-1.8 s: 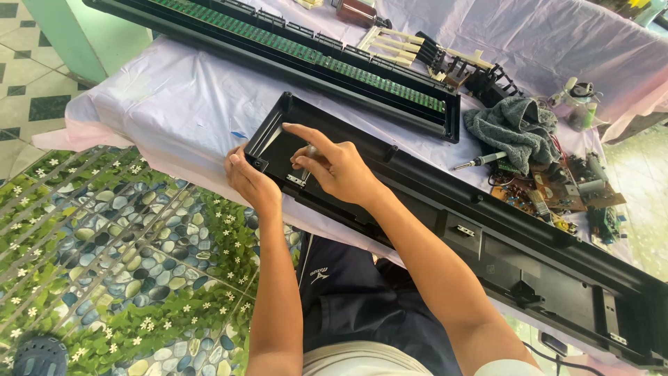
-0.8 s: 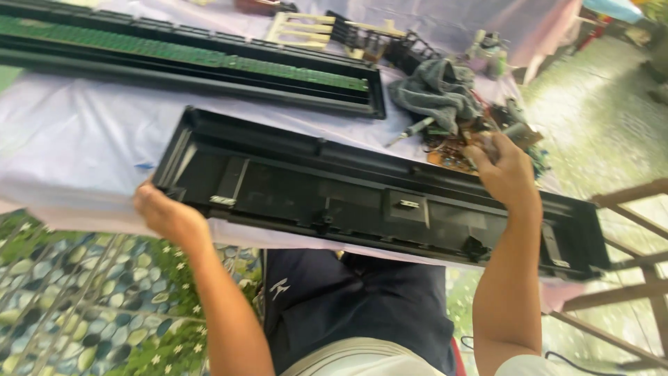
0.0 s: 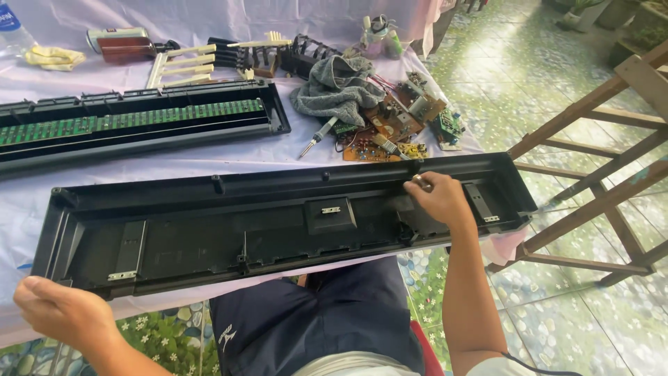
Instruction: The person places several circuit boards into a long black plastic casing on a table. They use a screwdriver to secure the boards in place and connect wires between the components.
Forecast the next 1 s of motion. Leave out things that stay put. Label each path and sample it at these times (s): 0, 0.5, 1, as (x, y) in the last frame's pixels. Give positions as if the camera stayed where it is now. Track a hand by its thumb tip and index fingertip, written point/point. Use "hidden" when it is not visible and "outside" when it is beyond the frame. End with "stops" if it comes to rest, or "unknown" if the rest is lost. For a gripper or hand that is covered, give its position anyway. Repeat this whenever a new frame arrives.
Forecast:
clear-handled screwdriver: (424, 184) (447, 129) (375, 130)
left hand: (31, 282)/(37, 279) (27, 252)/(37, 261) (56, 254)/(26, 252)
right hand: (408, 183)/(416, 188) (432, 133)/(440, 135) (379, 142)/(384, 132)

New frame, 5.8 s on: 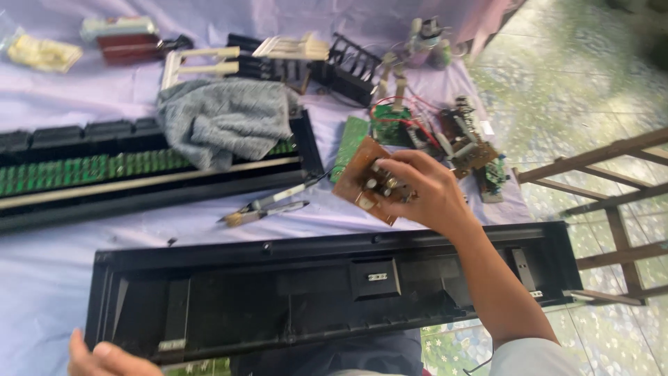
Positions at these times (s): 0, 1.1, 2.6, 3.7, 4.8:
long black plastic casing: (339, 292) (344, 288) (341, 289) (348, 280) (338, 288)
clear-handled screwdriver: (395, 180) (178, 278) (236, 297) (211, 298) (441, 177)
wide brown circuit board: (376, 182) (173, 300) (165, 302) stops
left hand: (97, 348)/(78, 331) (86, 365)/(84, 349) (83, 373)/(80, 350) (105, 357)/(121, 330) (92, 341)/(83, 324)
right hand: (377, 196)/(380, 165) (174, 314)/(149, 287) (235, 309)/(207, 288) (213, 310)/(174, 291) (425, 194)/(430, 176)

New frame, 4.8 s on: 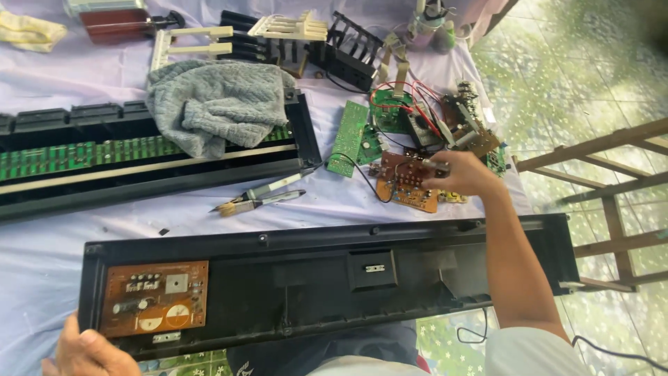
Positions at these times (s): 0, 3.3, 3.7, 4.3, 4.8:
long black plastic casing: (334, 280) hidden hidden (336, 266) (334, 265)
clear-handled screwdriver: (440, 167) (423, 189) (447, 187) (445, 247) (302, 290)
small orange circuit board: (409, 195) (399, 191) (418, 188) (394, 236) (261, 276)
right hand: (423, 185)/(429, 166) (412, 209)/(419, 190) (435, 192)/(440, 190) (430, 257)/(426, 243) (291, 292)/(286, 292)

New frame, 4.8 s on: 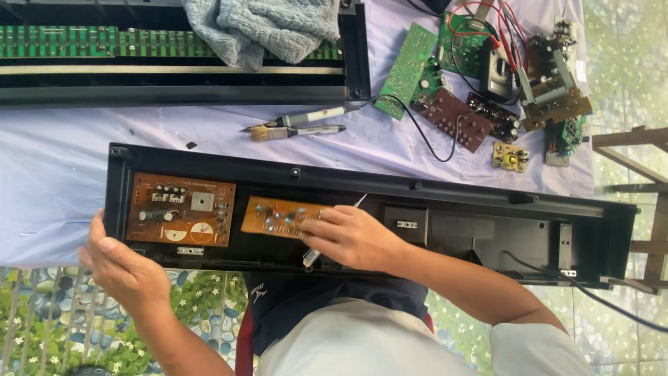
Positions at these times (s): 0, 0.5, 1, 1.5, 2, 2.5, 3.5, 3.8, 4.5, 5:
clear-handled screwdriver: (326, 240) (320, 224) (317, 222) (350, 208) (344, 225) (335, 223) (331, 226) (330, 227) (324, 226) (322, 221)
left hand: (103, 243)/(101, 213) (101, 244)/(102, 215) (103, 244)/(100, 216) (102, 245)/(100, 216) (104, 243)/(101, 216) (104, 243)/(101, 215) (103, 243)/(101, 216) (104, 242)/(101, 216) (122, 246)/(109, 224) (249, 230)/(247, 209)
right hand: (314, 241)/(308, 238) (305, 228)/(304, 211) (303, 227)/(304, 207) (337, 215)/(331, 190) (326, 234)/(325, 204) (317, 231)/(317, 203) (323, 236)/(316, 210) (326, 234)/(315, 217) (322, 231)/(307, 216) (326, 217)/(311, 209)

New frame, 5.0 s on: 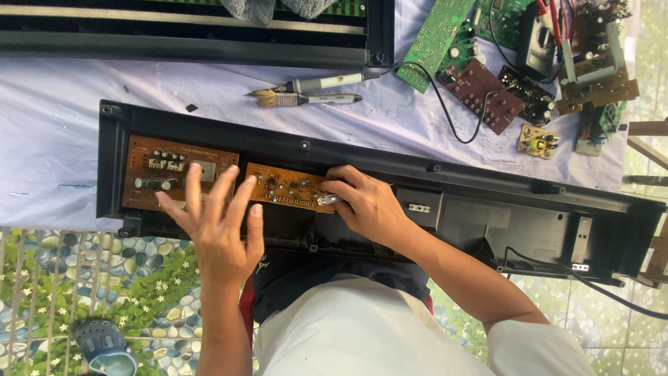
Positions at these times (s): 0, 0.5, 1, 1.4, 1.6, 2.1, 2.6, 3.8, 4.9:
clear-handled screwdriver: (334, 198) (333, 200) (334, 199) (352, 202) (341, 211) (334, 207) (353, 191) (633, 70) (478, 225)
long brown circuit board with green underside: (435, 39) (435, 39) (435, 39) (435, 39) (435, 39) (435, 39) (435, 39) (481, 73) (406, 204)
left hand: (257, 205)/(255, 182) (270, 204)/(273, 186) (274, 203)/(277, 194) (274, 204)/(276, 204) (274, 206)/(274, 196) (278, 206)/(276, 193) (278, 207)/(279, 192) (273, 202)/(275, 191) (316, 218)/(320, 206)
right hand: (338, 195)/(323, 185) (332, 197)/(320, 189) (336, 196)/(325, 184) (352, 191)/(344, 183) (339, 202)/(334, 192) (337, 202)/(327, 189) (348, 188)/(340, 180) (599, 61)/(584, 86) (465, 229)/(468, 202)

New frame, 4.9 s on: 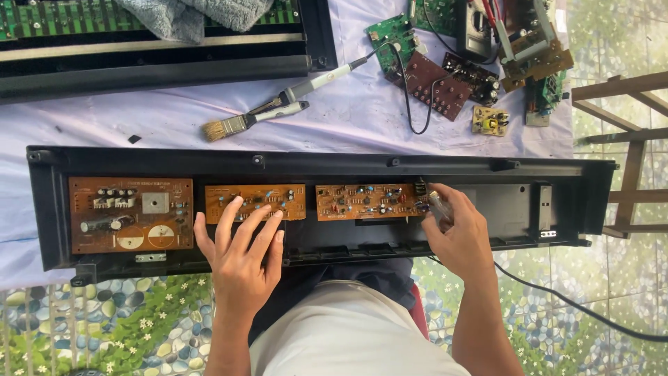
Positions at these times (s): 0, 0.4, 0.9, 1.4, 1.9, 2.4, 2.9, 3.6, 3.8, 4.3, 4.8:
clear-handled screwdriver: (441, 210) (438, 207) (443, 213) (478, 217) (507, 215) (512, 213) (505, 213) (508, 213) (508, 213) (520, 176) (502, 86)
long brown circuit board with green underside: (372, 201) (360, 202) (368, 200) (407, 208) (446, 199) (452, 200) stops
left hand: (279, 231)/(281, 218) (279, 230)/(281, 217) (280, 229)/(284, 216) (296, 230)/(301, 216) (373, 244)/(378, 223) (414, 256)/(415, 217) (408, 254)/(410, 211) (411, 251)/(414, 208) (414, 253)/(414, 205) (422, 264)/(422, 227) (394, 266)/(393, 256)
right hand: (431, 216)/(429, 190) (409, 216)/(421, 199) (417, 216)/(431, 214) (459, 219)/(469, 214) (489, 214)/(497, 209) (494, 211)/(504, 203) (487, 211)/(497, 204) (490, 208)/(501, 202) (490, 208)/(501, 203) (504, 165)/(509, 165) (479, 98)/(502, 78)

